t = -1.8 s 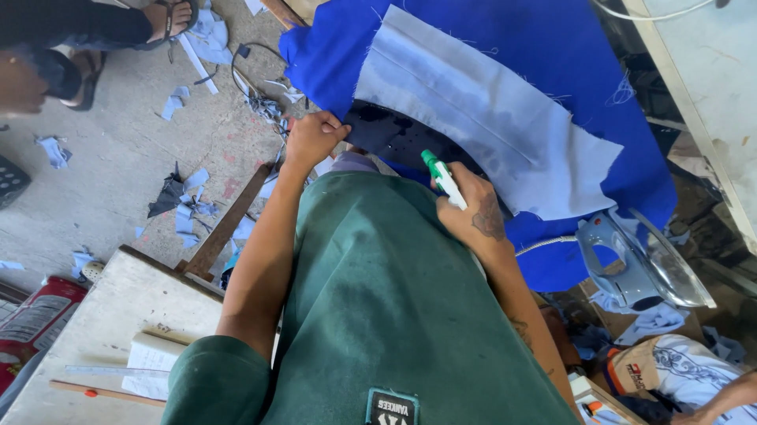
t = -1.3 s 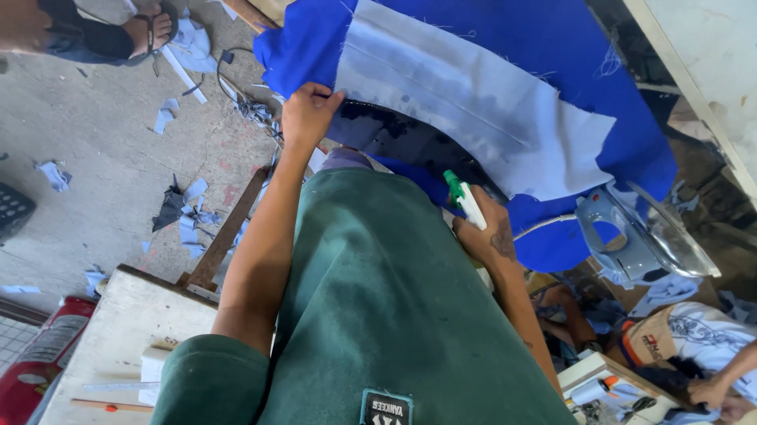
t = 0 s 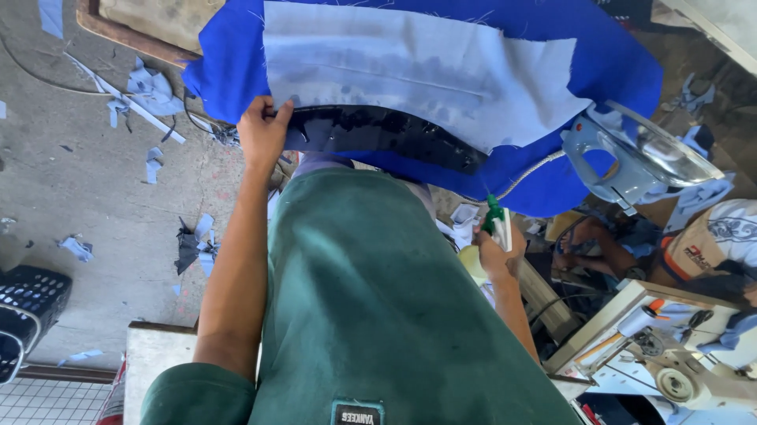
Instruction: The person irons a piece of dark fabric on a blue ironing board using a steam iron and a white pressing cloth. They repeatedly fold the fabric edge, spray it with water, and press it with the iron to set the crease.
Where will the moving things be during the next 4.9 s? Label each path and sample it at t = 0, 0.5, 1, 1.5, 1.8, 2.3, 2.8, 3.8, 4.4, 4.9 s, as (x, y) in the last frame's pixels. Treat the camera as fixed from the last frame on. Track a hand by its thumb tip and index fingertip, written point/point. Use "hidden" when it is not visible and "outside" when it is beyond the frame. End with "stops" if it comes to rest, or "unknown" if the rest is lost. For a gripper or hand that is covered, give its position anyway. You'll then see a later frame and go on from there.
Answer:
spray bottle with green and white nozzle: (490, 240) (480, 242) (413, 184) (351, 170) (333, 151) outside stops
light blue fabric panel with dark curved band: (408, 87) (402, 87) (412, 86) (411, 84) (411, 84) (411, 84) (411, 84) (420, 77) (438, 78) (441, 78)
left hand: (289, 106)/(278, 109) (287, 114)/(274, 112) (283, 120)/(270, 109) (298, 173)/(281, 130) (363, 175)/(337, 126) outside (241, 36)/(224, 13) (455, 160)/(470, 143) (487, 159)/(488, 151) (309, 66)/(300, 68)
right hand: (478, 230)/(476, 226) (477, 235)/(476, 226) (411, 192)/(397, 179) (350, 165)/(319, 143) (306, 168)/(295, 94) (469, 199)/(465, 192) (523, 88)/(534, 66) (486, 195)/(489, 189) (488, 148)/(492, 150) (501, 147)/(504, 149)

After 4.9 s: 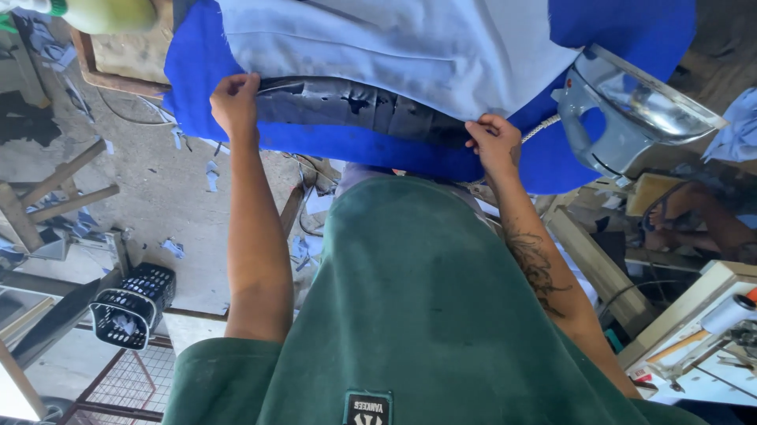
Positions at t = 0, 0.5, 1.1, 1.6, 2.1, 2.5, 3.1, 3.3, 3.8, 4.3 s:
grey-blue steam iron: (629, 112) (629, 112) (629, 112) (629, 112) (660, 88) (547, 171) (570, 180) stops
light blue fabric panel with dark curved band: (384, 59) (383, 74) (386, 79) (383, 91) (390, 102) (387, 108) (389, 98) stops
left hand: (254, 74)/(249, 78) (262, 101)/(252, 103) (263, 119)/(254, 107) (351, 131)/(356, 127) (451, 149)/(458, 136) (459, 141)/(462, 133) (461, 128)/(469, 127) (489, 142)/(470, 124) (465, 137)/(467, 141) (462, 139)/(469, 147)
right hand: (467, 121)/(473, 124) (470, 139)/(477, 139) (473, 142)/(476, 149) (529, 153)/(551, 162) (625, 116)/(632, 115) (553, 181)/(570, 188) (576, 194)/(576, 189) (575, 199)/(576, 198) (572, 201)/(573, 197) (569, 201)/(575, 206)

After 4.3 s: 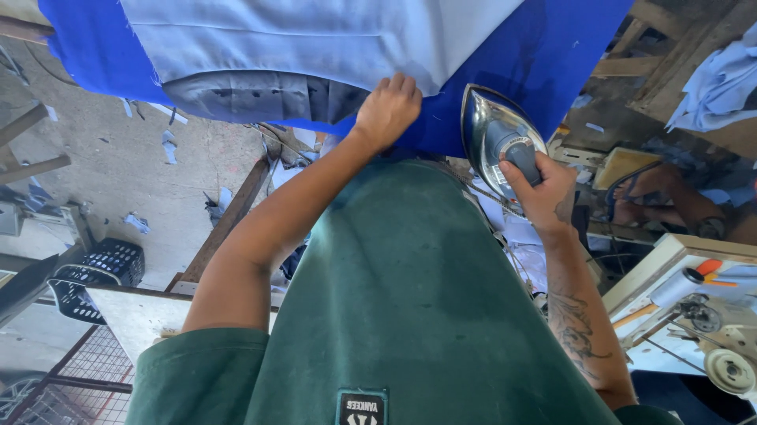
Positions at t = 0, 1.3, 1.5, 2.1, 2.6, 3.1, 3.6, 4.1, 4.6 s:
grey-blue steam iron: (504, 142) (453, 134) (442, 128) (443, 131) (452, 137) (453, 142) (442, 139) (438, 136) (430, 132)
light blue fabric panel with dark curved band: (310, 47) (345, 57) (347, 60) (351, 63) (354, 65) (367, 65) (374, 70) (371, 68) (363, 66)
left hand: (398, 97)/(405, 106) (341, 113)/(317, 127) (341, 108)/(332, 117) (362, 99)/(339, 120) (389, 93)/(347, 125) (386, 103)/(359, 134) (377, 111)/(347, 130) (374, 112)/(378, 106) (364, 143)/(377, 109)
right hand: (502, 165)/(510, 170) (451, 161)/(484, 174) (438, 155)/(473, 167) (438, 150)/(475, 163) (448, 155)/(481, 170) (449, 165)/(475, 177) (437, 163)/(468, 173) (433, 159)/(467, 168) (421, 156)/(450, 168)

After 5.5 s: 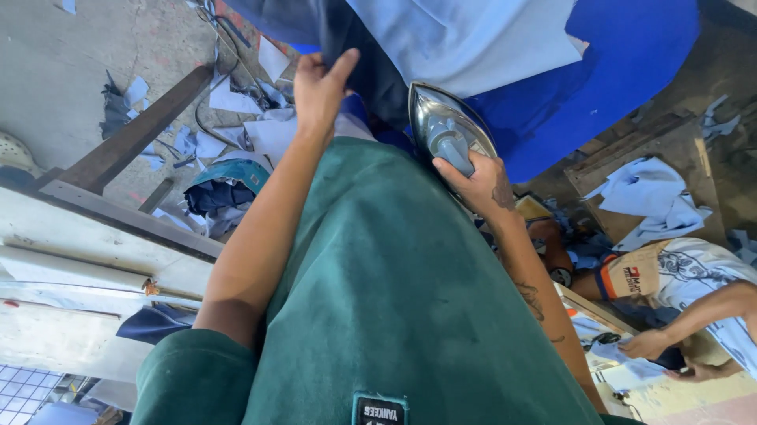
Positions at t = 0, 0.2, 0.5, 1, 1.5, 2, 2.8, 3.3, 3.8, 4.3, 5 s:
grey-blue steam iron: (450, 130) (451, 133) (458, 138) (458, 140) (459, 140) (461, 140) (459, 137) (459, 138) (459, 138) (449, 132) (431, 118)
left hand: (354, 53)/(335, 60) (384, 61)/(352, 84) (377, 72)/(349, 82) (385, 73)/(349, 82) (391, 61)/(346, 82) (397, 65)/(354, 79) (348, 62)/(327, 75) (374, 58)/(343, 83) (366, 60)/(336, 81) (361, 69)/(365, 67) (374, 98)/(385, 52)
right hand: (437, 159)/(456, 181) (435, 159)/(459, 181) (441, 167)/(466, 187) (442, 169)/(469, 188) (442, 169)/(467, 189) (441, 167)/(470, 189) (441, 165)/(470, 186) (441, 165)/(471, 187) (441, 166)/(470, 187) (435, 160)/(460, 182) (420, 148)/(440, 164)

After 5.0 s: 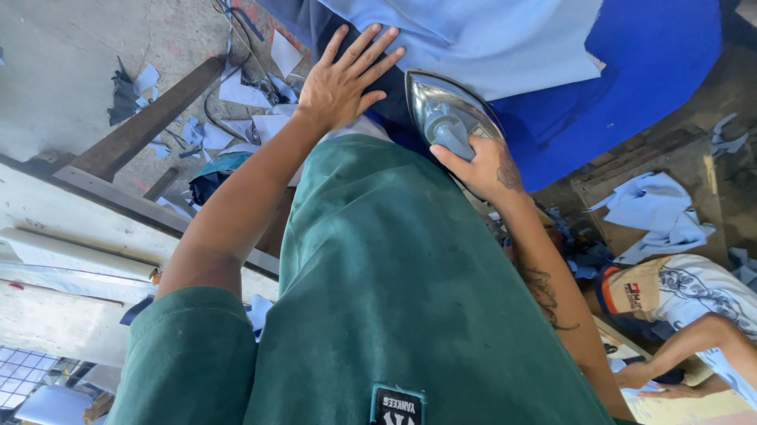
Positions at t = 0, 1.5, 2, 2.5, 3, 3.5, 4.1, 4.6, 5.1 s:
grey-blue steam iron: (450, 118) (414, 88) (490, 167) (684, 133) (611, 164) (605, 165) stops
light blue fabric panel with dark curved band: (450, 35) (429, 12) (428, 22) (436, 3) outside outside outside outside outside
left hand: (390, 95)/(405, 50) (369, 79)/(378, 17) (379, 80)/(386, 20) (497, 74)/(534, 28) outside outside outside outside outside
right hand: (435, 148)/(454, 165) (413, 126)/(437, 147) (493, 185)/(500, 200) (599, 167)/(623, 176) (537, 161)/(540, 164) (466, 161)/(468, 154) (470, 87)/(476, 116) (452, 83)/(473, 90) (442, 99)/(464, 102)

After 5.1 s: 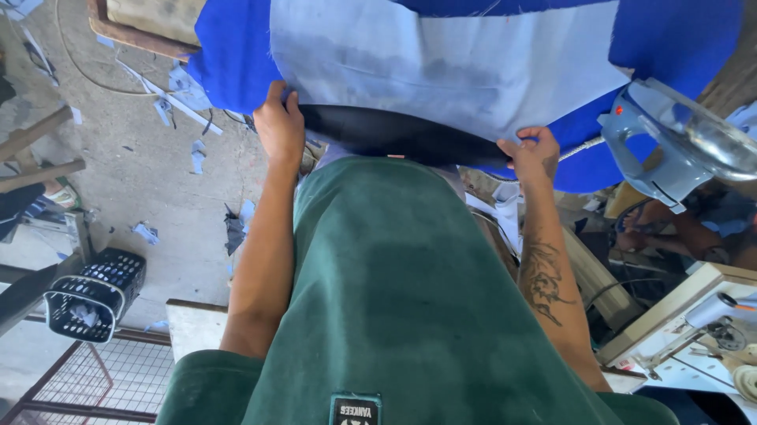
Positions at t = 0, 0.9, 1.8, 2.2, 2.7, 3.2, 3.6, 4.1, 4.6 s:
light blue fabric panel with dark curved band: (432, 77) (460, 38) (435, 62) (436, 63) (425, 66) (437, 67) (435, 59) (433, 47) (436, 51)
right hand: (500, 141)/(520, 135) (616, 62)/(630, 73) (516, 112)/(527, 119) (516, 113)/(527, 124) (511, 115)/(522, 124) (503, 121)/(511, 121) (431, 90)/(446, 83) (427, 83)/(451, 77) (410, 100)/(424, 93)

